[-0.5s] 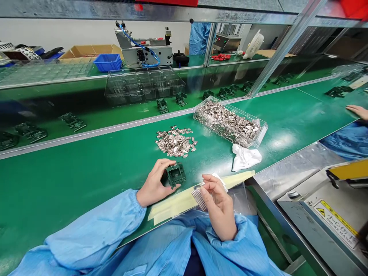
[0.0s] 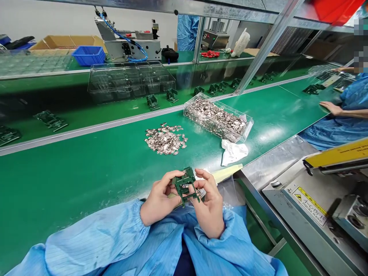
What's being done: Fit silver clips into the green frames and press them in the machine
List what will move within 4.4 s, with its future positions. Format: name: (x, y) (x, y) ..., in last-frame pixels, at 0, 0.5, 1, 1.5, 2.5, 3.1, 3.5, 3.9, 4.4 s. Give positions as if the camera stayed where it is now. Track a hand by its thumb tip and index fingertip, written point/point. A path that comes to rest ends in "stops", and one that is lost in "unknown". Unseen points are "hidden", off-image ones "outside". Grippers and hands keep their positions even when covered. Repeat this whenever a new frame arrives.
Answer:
green plastic frame: (186, 186) (186, 188) (198, 197) (217, 175) (217, 175) (221, 182) (233, 178) outside outside
left hand: (189, 195)/(185, 176) (183, 191)/(184, 179) (192, 195)/(193, 184) (212, 177)/(208, 164) (211, 176)/(209, 165) (210, 183)/(213, 171) (221, 180)/(226, 165) outside outside
right hand: (191, 187)/(191, 189) (191, 188)/(192, 187) (196, 194)/(200, 196) (217, 197)/(212, 197) (221, 198)/(217, 197) (217, 181)/(216, 183) (238, 196)/(250, 171) outside outside

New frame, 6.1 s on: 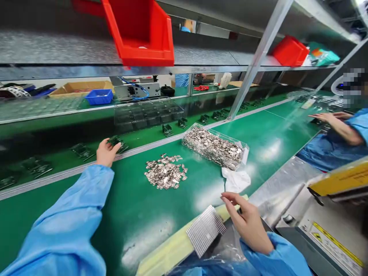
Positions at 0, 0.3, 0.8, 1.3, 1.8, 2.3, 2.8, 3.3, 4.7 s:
green plastic frame: (117, 144) (135, 139) (144, 136) stops
green plastic frame: (83, 151) (83, 151) (83, 151) (99, 158) (122, 168) (140, 184) (145, 187) (181, 209) (218, 243)
small silver clip: hidden hidden hidden hidden hidden (175, 156) (173, 184) (188, 207) hidden
left hand: (123, 142)/(112, 139) (133, 141)/(125, 135) (93, 161)/(65, 153) unknown
right hand: (226, 201)/(222, 198) (190, 170)/(188, 170) (180, 161)/(182, 160) (183, 163)/(186, 163) (185, 165)/(187, 163) (175, 157)/(177, 156) (176, 182)/(175, 183) (186, 208)/(191, 201) (214, 235)/(226, 240)

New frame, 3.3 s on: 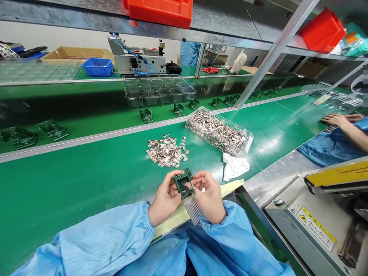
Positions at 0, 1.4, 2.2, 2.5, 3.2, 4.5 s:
green plastic frame: (185, 183) (214, 211) (218, 187) (218, 188) (223, 199) outside
left hand: (191, 193)/(183, 174) (211, 208)/(209, 195) (219, 190)/(211, 178) (218, 191)/(211, 178) (217, 200)/(218, 186) outside
right hand: (188, 184)/(193, 179) (213, 208)/(222, 213) (213, 208)/(207, 217) (212, 215)/(213, 222) (221, 197)/(221, 201) outside

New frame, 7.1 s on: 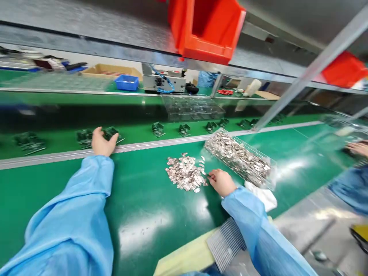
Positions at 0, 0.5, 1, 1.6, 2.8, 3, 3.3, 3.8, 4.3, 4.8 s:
green plastic frame: (111, 135) (142, 175) (177, 196) (244, 237) (242, 249) (245, 251) (250, 259) (260, 271) (262, 273) (254, 270)
left hand: (122, 134)/(104, 128) (146, 182)/(133, 164) unknown
right hand: (213, 178)/(209, 178) (205, 180)/(208, 180) (220, 185)/(215, 182) (254, 248)/(252, 250) (244, 248)/(242, 250) (245, 250)/(243, 251) (251, 257)/(249, 256) (259, 269)/(259, 271) (262, 275)/(257, 272) (257, 269)/(257, 272)

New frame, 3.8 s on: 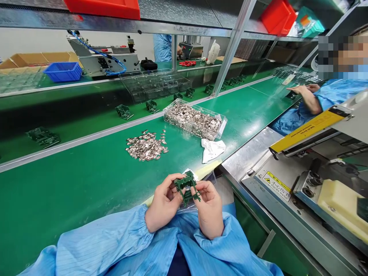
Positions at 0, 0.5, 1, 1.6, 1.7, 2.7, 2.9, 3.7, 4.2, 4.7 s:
green plastic frame: (187, 188) (188, 189) (186, 190) (182, 170) (188, 167) (191, 166) (190, 167) (189, 165) (191, 169) (207, 180)
left hand: (188, 188)/(185, 178) (188, 191)/(185, 179) (185, 190)/(184, 180) (187, 176)/(180, 168) (192, 172)/(185, 163) (192, 172)/(188, 161) (192, 172)/(187, 161) (187, 169)/(185, 160) (186, 174)/(186, 165) (201, 181)/(204, 171)
right hand: (191, 188)/(194, 190) (191, 191)/(191, 191) (190, 189)/(194, 192) (211, 184)/(206, 186) (205, 181)/(198, 189) (192, 191)/(191, 198) (196, 191)/(196, 196) (194, 169)/(193, 169) (189, 168)/(191, 173) (210, 191)/(216, 164)

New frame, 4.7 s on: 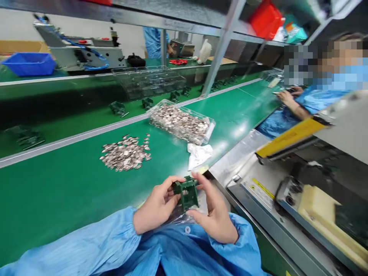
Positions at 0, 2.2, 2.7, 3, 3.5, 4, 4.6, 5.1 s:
green plastic frame: (352, 226) (216, 170) (96, 115) (104, 114) stops
green plastic frame: (25, 136) (25, 136) (25, 136) (25, 136) (40, 129) (85, 140) (153, 186) (151, 186)
small silver clip: hidden hidden hidden hidden hidden (156, 154) (159, 186) hidden
left hand: (181, 195)/(185, 182) (206, 181)/(219, 160) (102, 115)/(85, 109) (55, 139)/(36, 137) (59, 137)/(25, 124) (98, 144)/(84, 135) (157, 194)/(153, 177) (151, 189)/(152, 178)

